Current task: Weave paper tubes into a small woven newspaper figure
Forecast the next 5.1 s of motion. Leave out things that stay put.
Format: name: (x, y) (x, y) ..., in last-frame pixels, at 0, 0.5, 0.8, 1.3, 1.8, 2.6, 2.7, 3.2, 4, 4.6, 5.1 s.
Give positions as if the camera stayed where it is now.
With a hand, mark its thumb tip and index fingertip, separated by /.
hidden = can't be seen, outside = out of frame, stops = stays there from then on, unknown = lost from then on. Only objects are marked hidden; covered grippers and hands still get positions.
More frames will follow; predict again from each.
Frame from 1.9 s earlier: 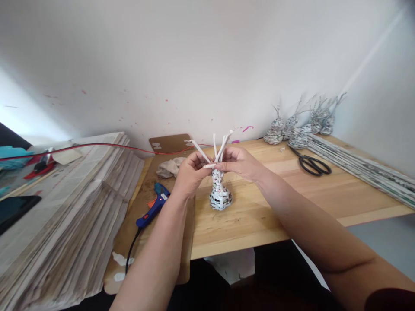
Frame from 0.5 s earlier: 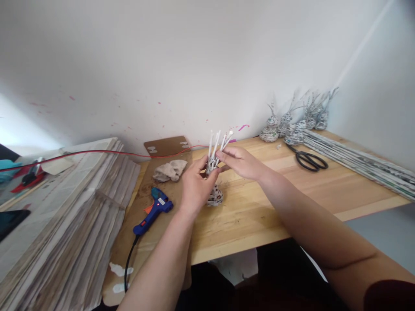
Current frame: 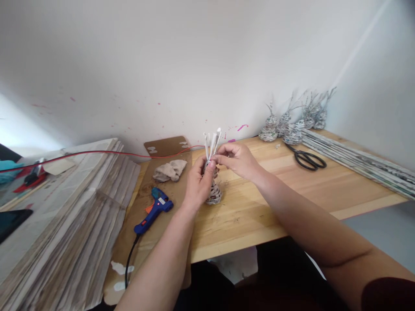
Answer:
left hand: (216, 162)/(216, 158) (206, 164)/(211, 161) (207, 164)/(212, 161) (207, 165)/(214, 160) (207, 166)/(216, 163) (208, 169)/(217, 165) (209, 171)/(217, 166) (211, 169)/(217, 162) (212, 168)/(218, 167) (214, 170)/(222, 167) (213, 168)/(224, 167)
right hand: (211, 158)/(217, 160) (210, 160)/(213, 161) (212, 159)/(214, 159) (215, 162)/(213, 159) (213, 162)/(212, 161) (214, 165)/(217, 164) (214, 164)/(217, 164) (214, 163)/(214, 161) (212, 168)/(210, 169) (211, 168)/(214, 167) (214, 166)/(213, 169)

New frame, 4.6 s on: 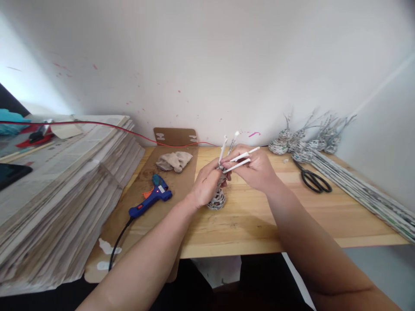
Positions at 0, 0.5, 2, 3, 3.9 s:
left hand: (223, 170)/(231, 168) (223, 167)/(233, 169) (223, 173)/(229, 177) (224, 175)/(230, 179) (224, 172)/(229, 171)
right hand: (223, 166)/(225, 166) (227, 165)/(224, 169) (225, 158)/(226, 155) (225, 164)/(223, 168) (225, 159)/(227, 158)

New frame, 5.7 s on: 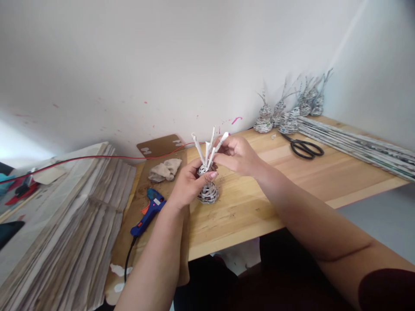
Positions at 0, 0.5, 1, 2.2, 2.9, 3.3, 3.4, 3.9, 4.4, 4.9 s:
small woven newspaper figure with white tube ends: (207, 181) (205, 181) (205, 182) (204, 183) (205, 184) (205, 188) (203, 186) (203, 185) (204, 184) (202, 173)
left hand: (218, 174)/(215, 166) (207, 165)/(212, 161) (203, 162)/(212, 159) (205, 161)/(213, 165) (205, 171)/(213, 165) stops
right hand: (209, 158)/(210, 157) (207, 155)/(211, 155) (205, 155)/(213, 157) (205, 164)/(205, 163) (200, 165)/(206, 165) (200, 166)/(204, 165) (203, 167)/(204, 165) (208, 173)/(209, 170) (211, 175)/(205, 174) (208, 168)/(211, 169)

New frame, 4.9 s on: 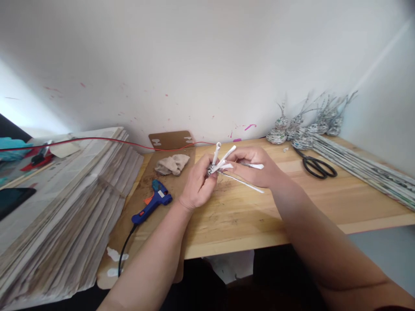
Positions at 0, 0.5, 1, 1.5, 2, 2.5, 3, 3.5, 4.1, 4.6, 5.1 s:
left hand: (215, 174)/(218, 169) (216, 172)/(219, 168) (214, 170)/(217, 166) (216, 169)/(219, 165) (217, 169)/(222, 168) (212, 167)/(222, 167) (213, 167)/(222, 167) (216, 168)/(224, 158) (227, 169)/(223, 159) (225, 168)/(219, 159) (223, 168)/(219, 158)
right hand: (221, 169)/(223, 171) (218, 170)/(222, 168) (218, 167)/(223, 165) (220, 163)/(228, 161) (221, 162)/(228, 160) (222, 167)/(225, 164) (218, 173)/(218, 163) (219, 163)/(220, 159) (227, 151)/(231, 153) (230, 163)/(224, 158) (236, 157)/(227, 158)

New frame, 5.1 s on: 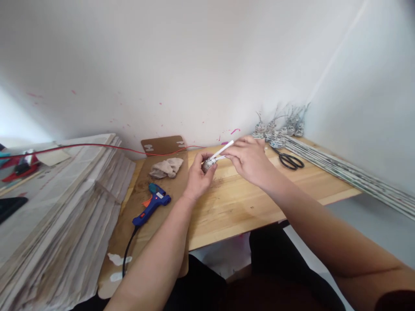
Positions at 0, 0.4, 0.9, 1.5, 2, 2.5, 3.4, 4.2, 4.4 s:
small woven newspaper figure with white tube ends: (208, 164) (209, 164) (209, 167) (208, 172) stops
right hand: (228, 154)/(221, 156) (229, 151)/(222, 154) (221, 158)/(211, 159) (223, 156)/(216, 152) (222, 157)/(218, 160) (222, 167)/(211, 168) (222, 163)/(216, 162) (217, 160)/(215, 162) (218, 158)/(214, 161)

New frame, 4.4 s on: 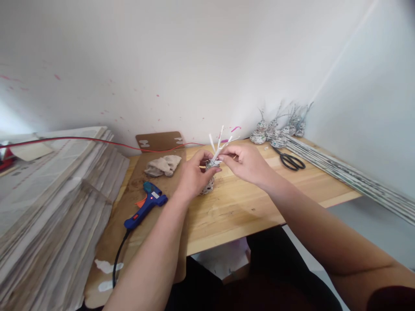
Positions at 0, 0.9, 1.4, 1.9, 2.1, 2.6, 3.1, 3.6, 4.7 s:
left hand: (222, 168)/(213, 162) (222, 169)/(215, 163) (219, 167)/(211, 159) (221, 168)/(213, 160) (220, 168)/(213, 161) (222, 169)/(215, 162) (227, 178)/(220, 167) (223, 170)/(216, 162) (218, 169)/(218, 153)
right hand: (220, 158)/(216, 160) (226, 158)/(221, 163) (221, 161)/(215, 163) (223, 158)/(217, 163) (222, 156)/(216, 160) (223, 158)/(218, 163) (225, 162)/(223, 165) (223, 161)/(219, 165) (209, 165)/(209, 172)

